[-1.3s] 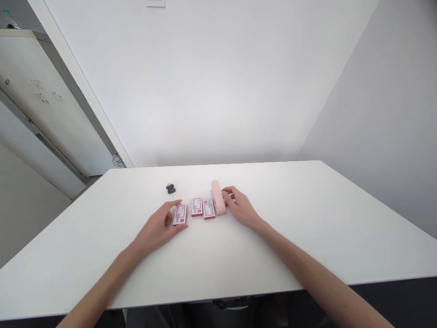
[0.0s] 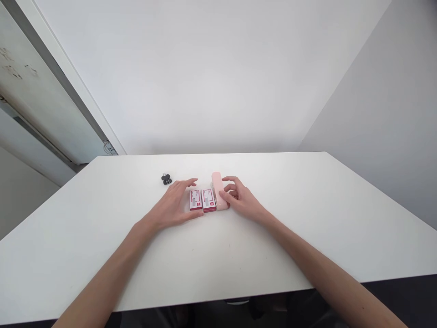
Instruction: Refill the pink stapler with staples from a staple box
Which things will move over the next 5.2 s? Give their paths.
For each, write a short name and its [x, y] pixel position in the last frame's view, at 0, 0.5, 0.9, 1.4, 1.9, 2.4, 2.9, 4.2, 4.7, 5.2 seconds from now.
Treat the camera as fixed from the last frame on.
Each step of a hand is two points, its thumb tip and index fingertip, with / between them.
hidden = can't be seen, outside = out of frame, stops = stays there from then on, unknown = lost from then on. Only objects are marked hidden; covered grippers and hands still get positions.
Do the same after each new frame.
red and white staple box: [196, 200] [193, 186] [207, 195] [209, 197] [209, 197] [209, 197] [209, 197] [221, 207] [263, 203] [300, 198]
pink stapler: [219, 191] [219, 191] [219, 191] [219, 191] [219, 191] [219, 191] [219, 191] hidden hidden [313, 175]
black binder clips: [167, 179] [167, 179] [167, 179] [167, 179] [168, 179] [203, 187] stops
left hand: [203, 212]/[199, 180] [195, 196]/[188, 172] [207, 208]/[201, 177] [191, 187]/[191, 174] [168, 196]/[169, 173] [192, 206]/[200, 183] [190, 201]/[194, 183] [185, 195]/[184, 188] stops
right hand: [222, 191]/[222, 182] [224, 187]/[222, 186] [224, 187]/[221, 186] [223, 187]/[221, 186] [223, 187]/[221, 186] [223, 187]/[221, 186] [224, 187]/[222, 186] [230, 212]/[218, 212] unknown

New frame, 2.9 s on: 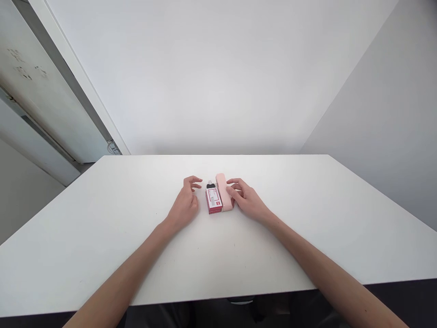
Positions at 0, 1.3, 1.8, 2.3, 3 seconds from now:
red and white staple box: [214, 198] [225, 207] [266, 203] [303, 200] [312, 191]
pink stapler: [224, 192] hidden hidden [316, 177] [322, 187]
left hand: [194, 200]/[199, 183] [190, 194]/[189, 187] [192, 194]/[190, 186] [192, 194]/[191, 185] [201, 192]/[201, 184]
right hand: [229, 187]/[226, 186] [234, 211]/[223, 211] unknown

